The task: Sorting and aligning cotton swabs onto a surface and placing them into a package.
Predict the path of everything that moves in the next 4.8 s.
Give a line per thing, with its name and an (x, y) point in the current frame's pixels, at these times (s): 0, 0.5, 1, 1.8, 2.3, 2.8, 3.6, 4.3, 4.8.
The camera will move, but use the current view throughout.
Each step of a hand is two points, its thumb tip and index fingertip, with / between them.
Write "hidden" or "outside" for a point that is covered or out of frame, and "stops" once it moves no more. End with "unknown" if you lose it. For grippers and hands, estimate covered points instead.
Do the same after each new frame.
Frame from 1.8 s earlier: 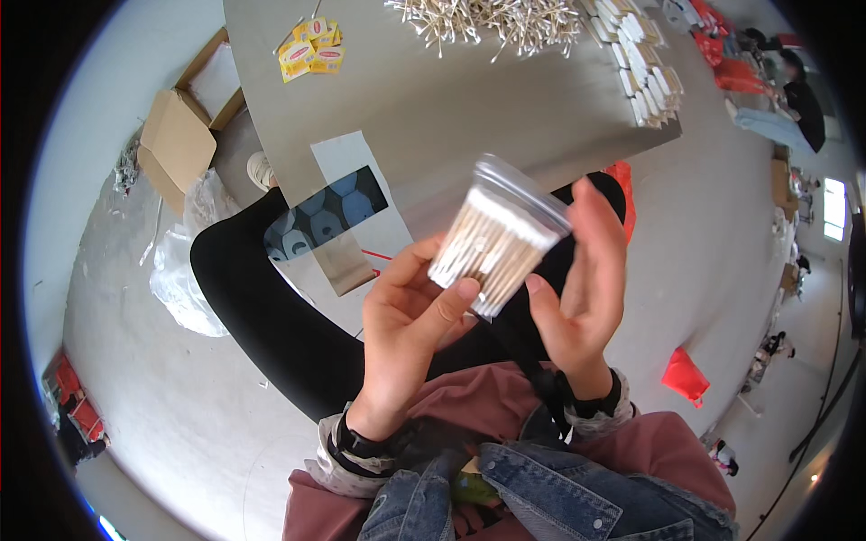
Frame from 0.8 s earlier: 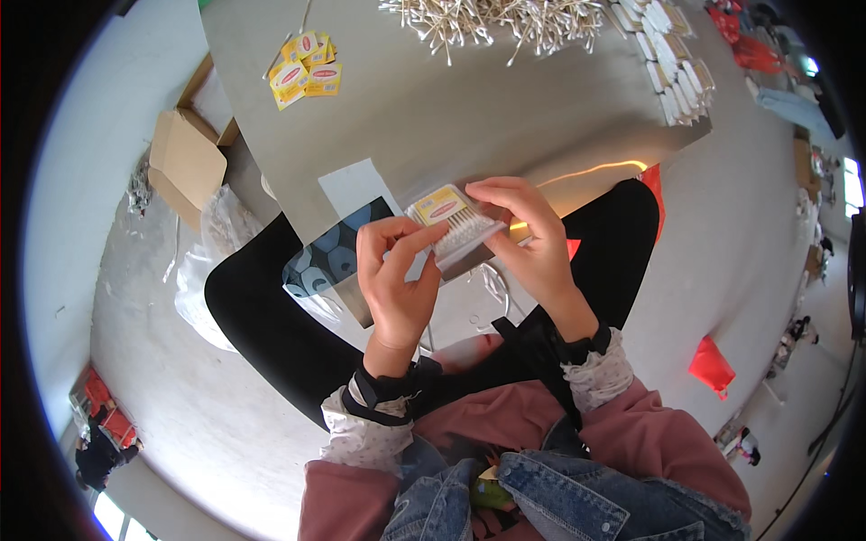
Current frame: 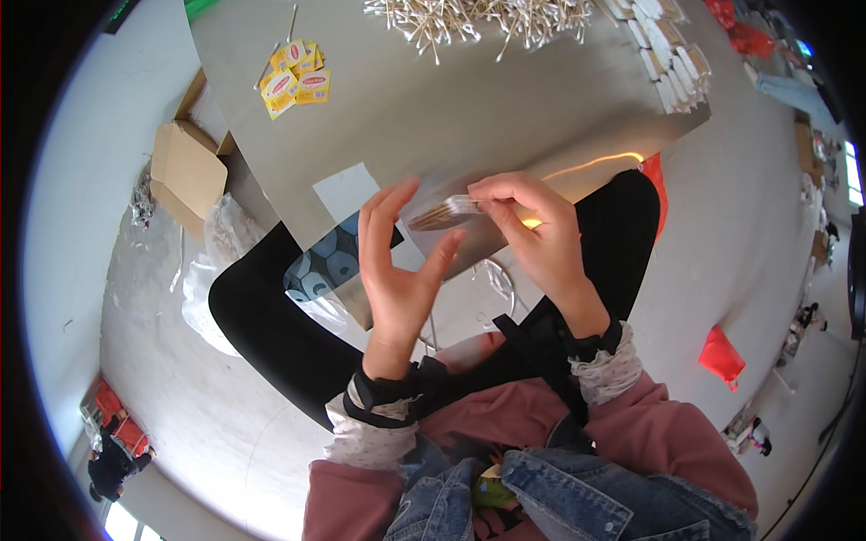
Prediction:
filled clear packet of cotton swabs: (444, 214) (449, 205) (450, 207) (455, 200) (458, 198) (457, 206) (470, 188) (488, 176) (500, 167)
left hand: (459, 236)/(428, 196) (429, 217)/(429, 192) (417, 212)/(433, 190) (446, 214)/(439, 185) (446, 202)/(445, 192) (444, 223)/(441, 215) (444, 165)/(437, 149) (454, 270)/(453, 255) (461, 263)/(457, 248)
right hand: (484, 202)/(481, 195) (476, 204)/(475, 196) (475, 191)/(468, 186) (478, 201)/(468, 191) (473, 201)/(469, 197) (479, 210)/(477, 210) (497, 161)/(497, 159) (471, 121)/(474, 78) (478, 112)/(490, 72)

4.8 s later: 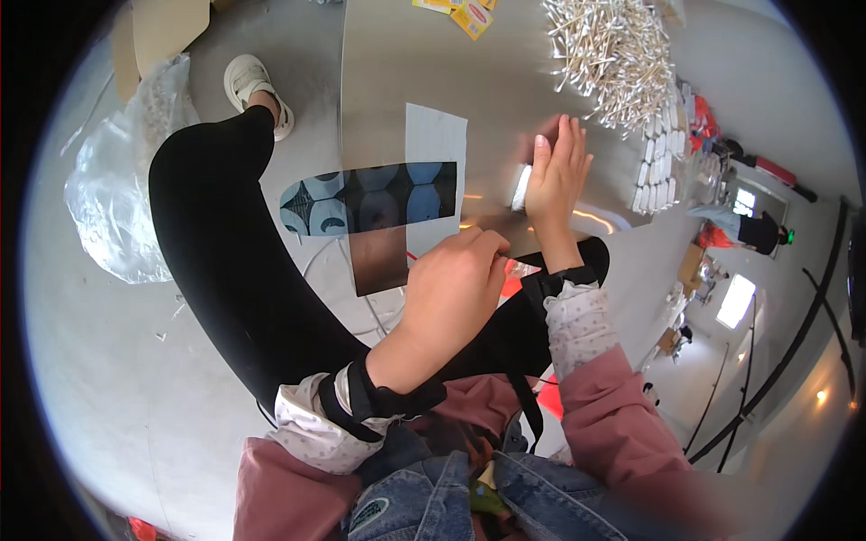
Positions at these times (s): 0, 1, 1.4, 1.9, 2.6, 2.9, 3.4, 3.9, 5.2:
filled clear packet of cotton swabs: (522, 188) (536, 333) (541, 297) (591, 339) (668, 352) (648, 319) (662, 187) (659, 190) (658, 201)
left hand: (497, 260)/(499, 245) (518, 320)/(550, 291) (520, 327)/(522, 283) (600, 371)/(628, 339) (676, 368)/(692, 351) (650, 324)/(662, 308) (481, 187)/(496, 149) (483, 195)/(495, 160) outside
right hand: (539, 138)/(564, 116) (535, 356)/(552, 318) (548, 333)/(574, 296) (564, 336)/(587, 303) (633, 346)/(648, 326) (615, 317)/(632, 300) (666, 190)/(654, 193) (660, 184)/(653, 190) outside

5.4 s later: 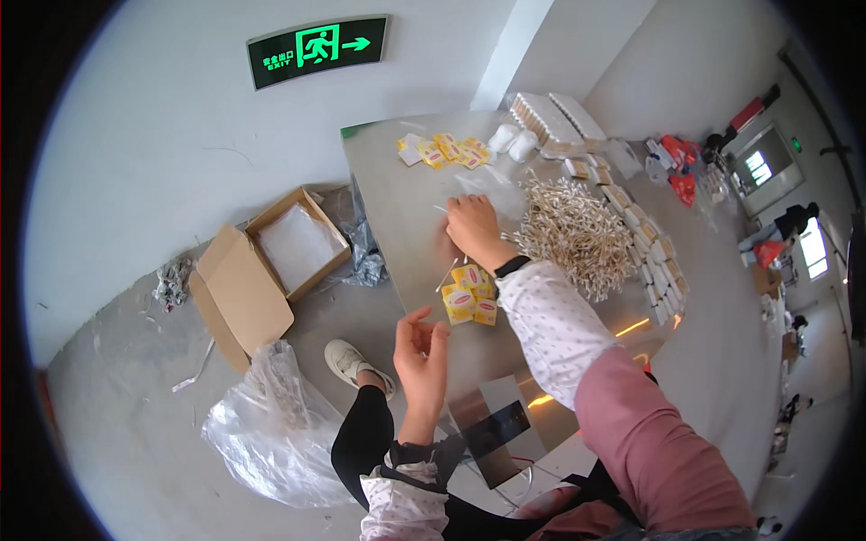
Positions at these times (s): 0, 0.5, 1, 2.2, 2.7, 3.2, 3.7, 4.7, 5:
empty clear zip bag: (444, 216) (495, 425) (512, 493) hidden hidden (436, 472) (436, 472) outside (564, 539)
left hand: (443, 325)/(431, 311) (508, 432)/(502, 422) (531, 517)/(531, 503) (461, 503)/(466, 495) (415, 486)/(414, 485) (455, 481)/(466, 492) (447, 490)/(450, 494) outside outside
right hand: (453, 216)/(452, 210) (523, 443)/(511, 425) (575, 510)/(562, 499) (624, 441)/(628, 428) (631, 423)/(657, 397) (665, 409)/(684, 387) (664, 419)/(687, 394) (544, 529)/(543, 505) (584, 531)/(575, 522)

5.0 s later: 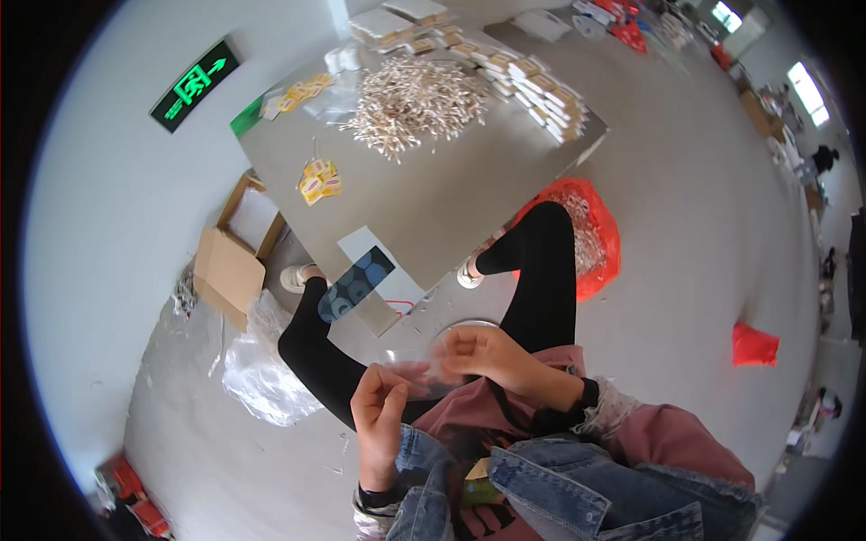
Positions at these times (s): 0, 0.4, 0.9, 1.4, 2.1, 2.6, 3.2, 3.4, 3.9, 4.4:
empty clear zip bag: (410, 372) (415, 355) (422, 366) (442, 374) (423, 385) (323, 333) (344, 304) (342, 303) (341, 298) (345, 253)
left hand: (397, 383)/(402, 386) (440, 380)/(419, 371) (422, 371)/(422, 373) (438, 376)/(434, 383) (444, 397)/(425, 355) (341, 340)/(316, 337) (347, 315)/(330, 278) (348, 319)/(327, 268) (356, 324)/(326, 276) (366, 266)/(352, 232)
right hand: (441, 366)/(434, 355) (428, 380)/(419, 365) (441, 379)/(426, 363) (445, 365)/(447, 361) (436, 395)/(427, 387) (451, 348)/(437, 330) (448, 331)/(435, 313) (461, 312)/(448, 293) (460, 215)/(448, 195) (431, 185)/(424, 175)

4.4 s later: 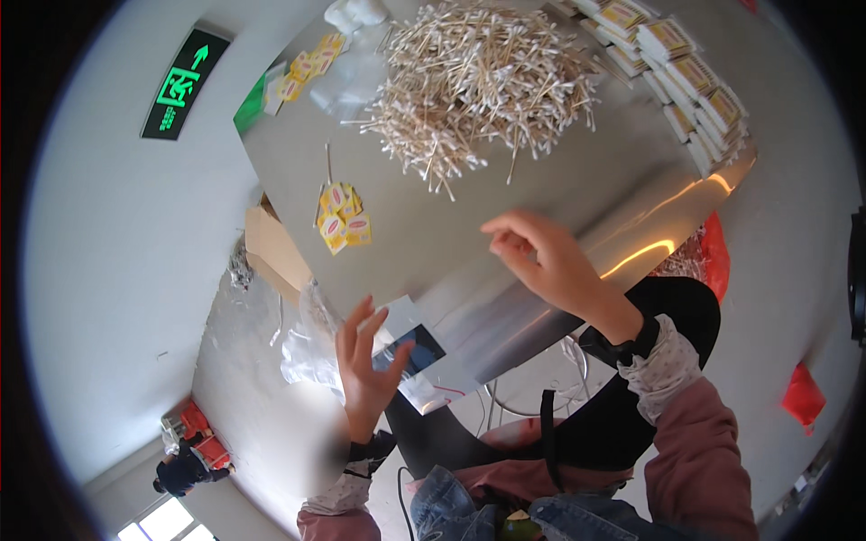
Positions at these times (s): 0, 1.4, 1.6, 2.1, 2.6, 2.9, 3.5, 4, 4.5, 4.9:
small bunch of cotton swabs: hidden (452, 237) (466, 233) (451, 238) (443, 242) (453, 254) (470, 249) stops
left hand: (406, 343)/(383, 310) (414, 201)/(393, 194) (456, 199)/(439, 193) (314, 195)/(307, 199) (336, 162)/(333, 159) (408, 219)/(403, 212) (470, 262)/(457, 229) (449, 198)/(434, 199) (427, 239)/(423, 235) (469, 250)/(464, 243)
right hand: (494, 254)/(484, 235) (482, 237)/(478, 226) (480, 237)/(479, 230) (490, 239)/(489, 236) (485, 240)/(483, 237) (494, 247)/(495, 245) (486, 236)/(468, 215) (490, 253)/(484, 231) (489, 238)/(487, 222) (467, 241)/(468, 240)

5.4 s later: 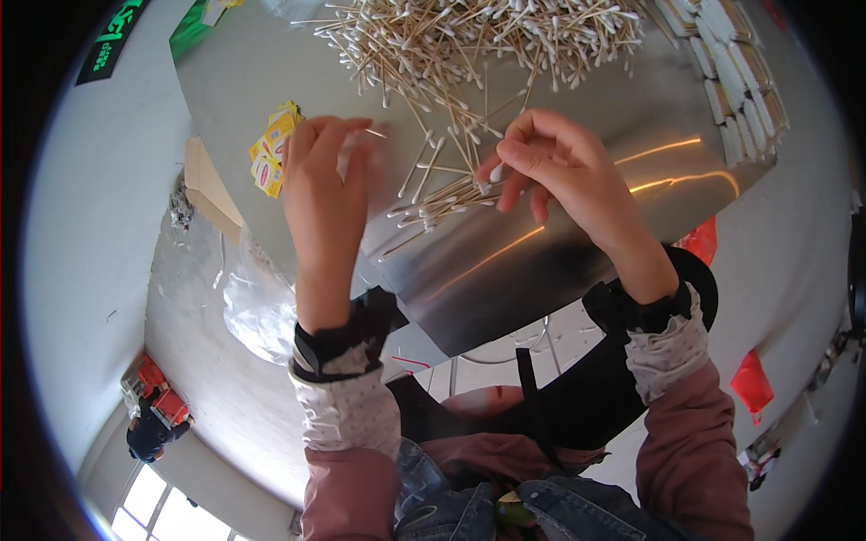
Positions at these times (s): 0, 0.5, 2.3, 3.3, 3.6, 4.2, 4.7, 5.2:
small bunch of cotton swabs: (444, 206) (444, 206) (457, 215) (445, 226) (445, 226) (445, 226) (442, 224) (444, 214)
single wooden cotton swab: (368, 131) (472, 226) hidden hidden hidden hidden hidden hidden
left hand: (368, 140)/(365, 123) (454, 250)/(448, 240) (431, 228)/(427, 217) (422, 275)/(413, 271) (466, 307)/(428, 296) (424, 274)/(399, 256) (447, 261)/(427, 250) (431, 249)/(423, 245)
right hand: (510, 137)/(510, 151) (459, 222)/(454, 242) (487, 235)/(483, 230) (467, 253)/(447, 227) (517, 212)/(509, 197) (736, 235)/(738, 226) (486, 233)/(487, 220) (501, 219)/(498, 213)

